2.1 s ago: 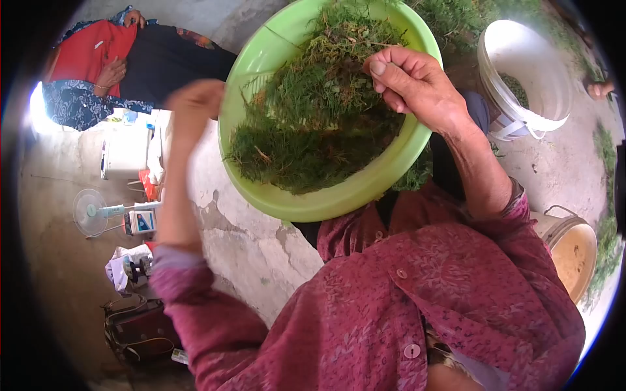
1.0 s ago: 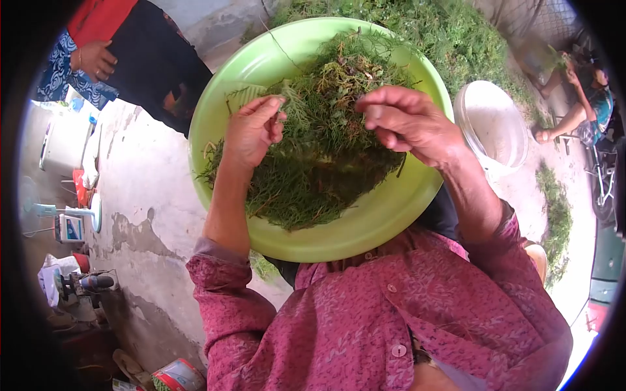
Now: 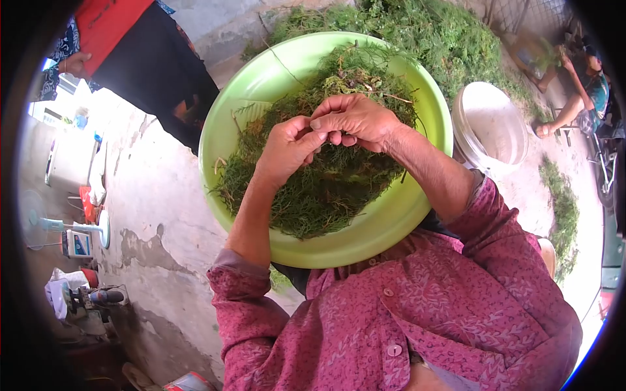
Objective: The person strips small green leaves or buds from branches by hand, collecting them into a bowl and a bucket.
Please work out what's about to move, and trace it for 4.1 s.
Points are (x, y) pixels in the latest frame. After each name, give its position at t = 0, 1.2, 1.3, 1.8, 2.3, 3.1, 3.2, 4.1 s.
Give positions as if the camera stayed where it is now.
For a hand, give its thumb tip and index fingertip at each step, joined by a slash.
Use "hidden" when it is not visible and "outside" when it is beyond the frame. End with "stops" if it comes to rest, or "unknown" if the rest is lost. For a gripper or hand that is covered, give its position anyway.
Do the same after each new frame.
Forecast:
small green cypress sprig: hidden hidden hidden hidden (307, 123) (309, 111) (303, 119) (323, 117)
handful of green cypress cones: hidden (360, 110) (358, 114) (365, 106) (358, 107) hidden hidden (354, 127)
left hand: (324, 132)/(323, 133) (267, 117)/(274, 129) (269, 121)/(277, 134) (301, 156)/(306, 151) (289, 128)/(289, 131) (301, 111)/(304, 113) (289, 109)/(292, 112) (306, 115)/(313, 121)
right hand: (315, 125)/(316, 123) (340, 90)/(336, 98) (334, 98)/(328, 107) (344, 87)/(339, 95) (340, 91)/(335, 97) (320, 113)/(322, 117) (323, 115)/(321, 119) (326, 110)/(330, 123)

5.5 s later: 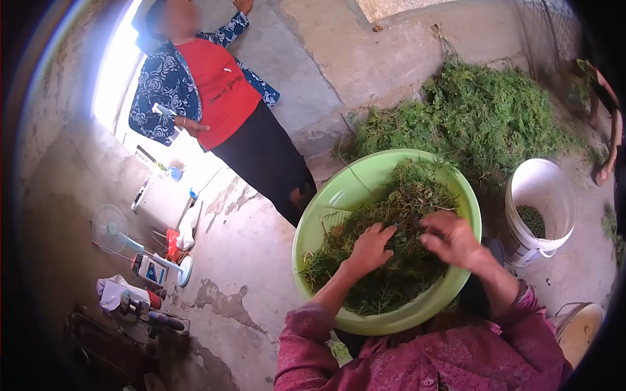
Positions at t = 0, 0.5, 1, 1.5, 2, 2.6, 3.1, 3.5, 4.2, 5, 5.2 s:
handful of green cypress cones: hidden hidden hidden (400, 239) (393, 237) (407, 221) (436, 236) (437, 234) (439, 234) (453, 227) (454, 223)
left hand: (390, 252)/(393, 227) (379, 237)/(378, 229) (356, 242)/(351, 242) (401, 242)/(403, 231) (393, 241)/(395, 234) (406, 223)/(408, 215) (425, 229)/(427, 213) (431, 235)/(432, 220) (429, 234)/(430, 227) (411, 293)/(415, 283) (393, 281)/(393, 272)
right hand: (427, 238)/(427, 223) (420, 250)/(424, 243) (421, 247)/(425, 239) (423, 247)/(427, 241) (423, 246)/(428, 242) (436, 218)/(426, 230) (435, 227)/(428, 229) (443, 212)/(427, 227) (452, 202)/(425, 227) (449, 214)/(445, 217) (451, 209)/(446, 218)

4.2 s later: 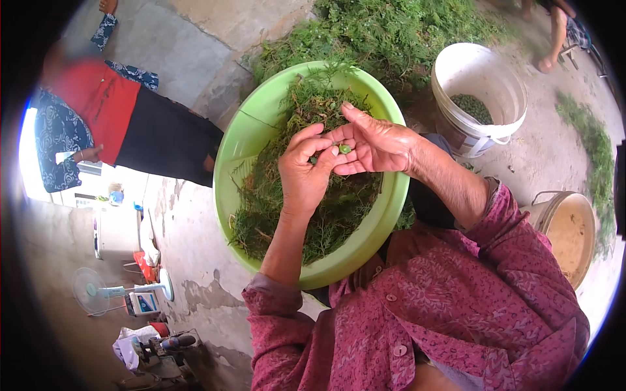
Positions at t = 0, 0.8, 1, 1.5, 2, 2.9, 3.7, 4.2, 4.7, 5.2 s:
large forked cypress sprig: hidden hidden hidden hidden hidden (277, 151) (317, 159) (330, 143) (321, 154) (319, 164)
handful of green cypress cones: (344, 149) (360, 134) (359, 130) (363, 129) (362, 130) (361, 130) hidden hidden hidden hidden
left hand: (334, 151)/(331, 143) (339, 228)/(340, 216) (315, 220)/(312, 209) (314, 163)/(313, 154) (306, 169)/(302, 166) (249, 159)/(245, 144) (298, 162)/(299, 144) (296, 166)/(314, 136) (310, 152)/(307, 147) (294, 151)/(303, 147)
right hand: (346, 104)/(324, 145) (347, 120)/(343, 125) (348, 113)/(346, 125) (354, 107)/(347, 125) (352, 109)/(347, 125) (351, 108)/(346, 124) (334, 154)/(333, 150) (336, 137)/(340, 136) (335, 134)/(335, 137) (332, 153)/(332, 149)

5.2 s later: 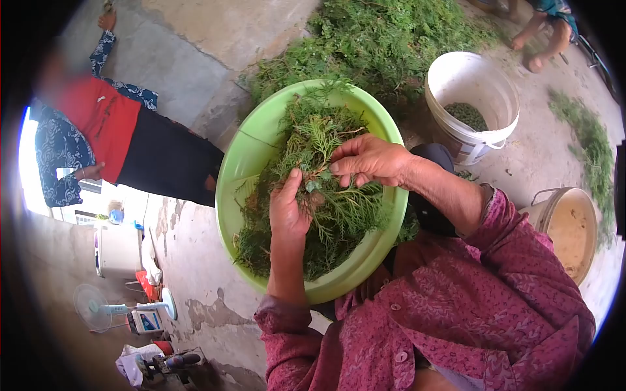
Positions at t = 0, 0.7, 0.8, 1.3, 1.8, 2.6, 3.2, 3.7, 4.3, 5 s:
large forked cypress sprig: (321, 181) (335, 176) (332, 176) (326, 181) (325, 176) (282, 205) (316, 200) (306, 205) (284, 215) (281, 210)
handful of green cypress cones: hidden hidden hidden hidden hidden (322, 192) (328, 209) (333, 197) (332, 192) (333, 165)
left hand: (296, 169)/(304, 165) (317, 172)/(326, 171) (315, 171)/(325, 171) (311, 172)/(317, 171) (306, 168)/(311, 172) (243, 198)/(248, 187) (287, 189)/(299, 176) (271, 192)/(285, 178) (248, 202)/(278, 183) (246, 212)/(271, 202)
right hand: (333, 170)/(332, 166) (332, 173)/(335, 174) (332, 166)/(334, 173) (323, 181)/(341, 195) (319, 177)/(339, 191) (312, 176)/(301, 187) (315, 170)/(307, 190) (315, 182)/(310, 192) (309, 178)/(312, 194) (326, 137)/(315, 159)

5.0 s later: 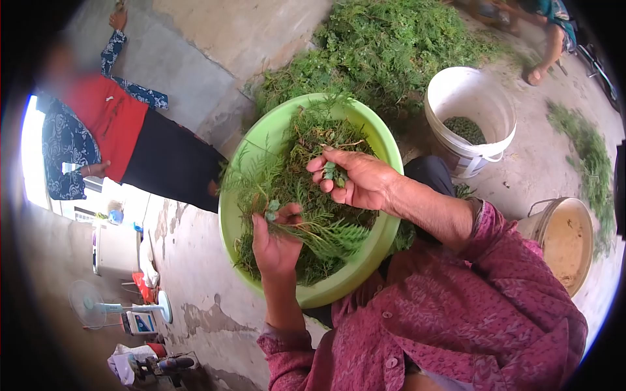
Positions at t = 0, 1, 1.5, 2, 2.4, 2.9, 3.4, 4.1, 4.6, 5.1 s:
large forked cypress sprig: (284, 215) (310, 212) (292, 215) (276, 229) (286, 217) (280, 225) (279, 226) (277, 227) (288, 256) (290, 261)
handful of green cypress cones: (334, 174) (331, 196) (336, 206) hidden hidden hidden hidden hidden hidden hidden
left hand: (250, 215)/(274, 206) (283, 207)/(303, 196) (257, 209)/(274, 195) (240, 224)/(251, 205) (252, 217)/(253, 201) (258, 227)/(264, 218) (248, 223)/(257, 215) (233, 242)/(248, 246) (244, 259)/(254, 258) (250, 250)/(264, 255)
right hand: (327, 148)/(317, 168) (327, 159)/(311, 183) (318, 195)/(313, 198) (464, 59)/(455, 58) (405, 106)/(398, 104) (273, 233)/(270, 219) (279, 243)/(277, 232) (266, 225)/(263, 213) (264, 255)/(267, 247) (268, 264)/(284, 277)

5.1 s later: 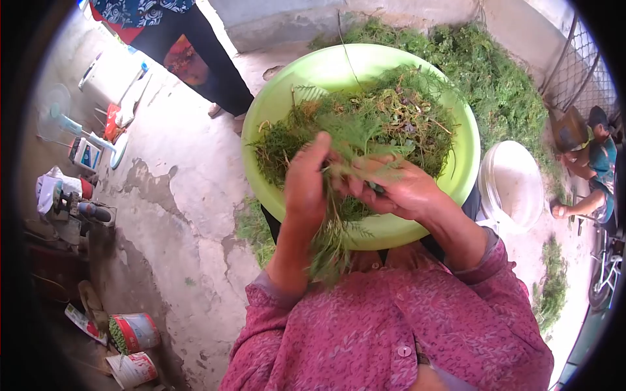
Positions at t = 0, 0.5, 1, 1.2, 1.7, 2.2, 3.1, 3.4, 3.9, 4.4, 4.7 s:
large forked cypress sprig: (342, 181) (316, 160) (350, 172) (318, 143) (320, 146) (332, 160) hidden hidden hidden hidden hidden
left hand: (322, 138)/(334, 154) (310, 127)/(315, 150) (336, 134)/(348, 147) (299, 115)/(311, 131) (284, 112)/(295, 117) (301, 117)/(293, 106) (351, 137)/(351, 129) (344, 143)/(345, 131) (350, 136)/(352, 125) (422, 175)/(412, 153) (435, 176)/(429, 143)
right hand: (355, 167)/(353, 193) (384, 163)/(375, 170) (381, 165)/(374, 169) (461, 157)/(453, 153) (525, 166)/(531, 159) (437, 179)/(442, 164) (436, 178)/(443, 171) (437, 176)/(441, 165) (435, 174)/(437, 164) (421, 151)/(410, 150) (424, 152)/(416, 148)

